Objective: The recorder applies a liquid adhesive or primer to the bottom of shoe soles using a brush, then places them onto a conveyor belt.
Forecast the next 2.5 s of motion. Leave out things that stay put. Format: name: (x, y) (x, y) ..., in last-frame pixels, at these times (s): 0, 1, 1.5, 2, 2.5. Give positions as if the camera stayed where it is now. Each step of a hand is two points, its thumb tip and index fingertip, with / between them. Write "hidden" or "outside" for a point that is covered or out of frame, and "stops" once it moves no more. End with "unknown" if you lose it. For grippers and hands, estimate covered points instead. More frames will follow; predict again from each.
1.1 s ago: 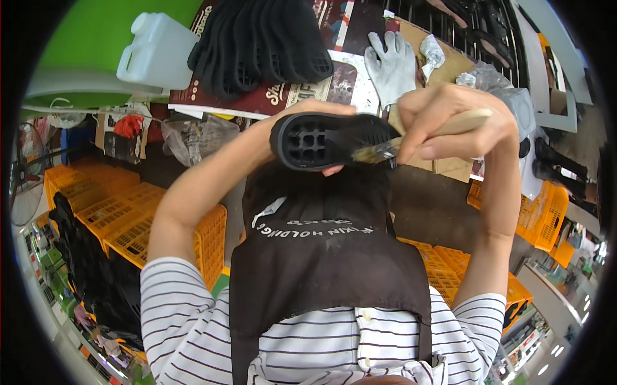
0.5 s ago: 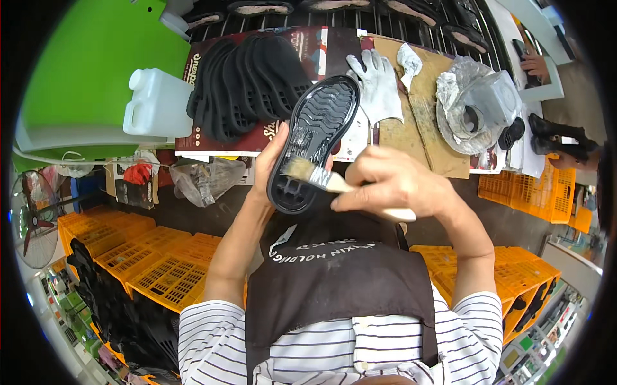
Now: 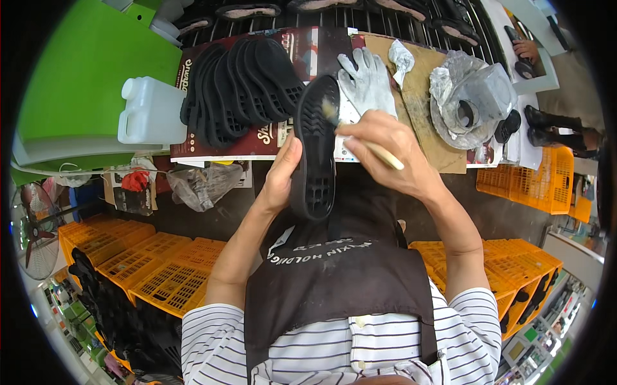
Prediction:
black rubber shoe sole: (315, 146) (297, 138) (272, 123) (256, 123) (371, 96)
wooden-handled brush: (362, 138) (358, 176) (352, 179) (340, 169) (480, 143)
left hand: (285, 136)/(324, 142) (278, 132)/(307, 130) (265, 137)/(266, 96) (247, 175)/(245, 113) (332, 93)/(380, 103)
right hand: (350, 149)/(346, 137) (355, 180)/(341, 176) (338, 181)/(329, 178) (326, 151)/(329, 172) (490, 134)/(476, 140)

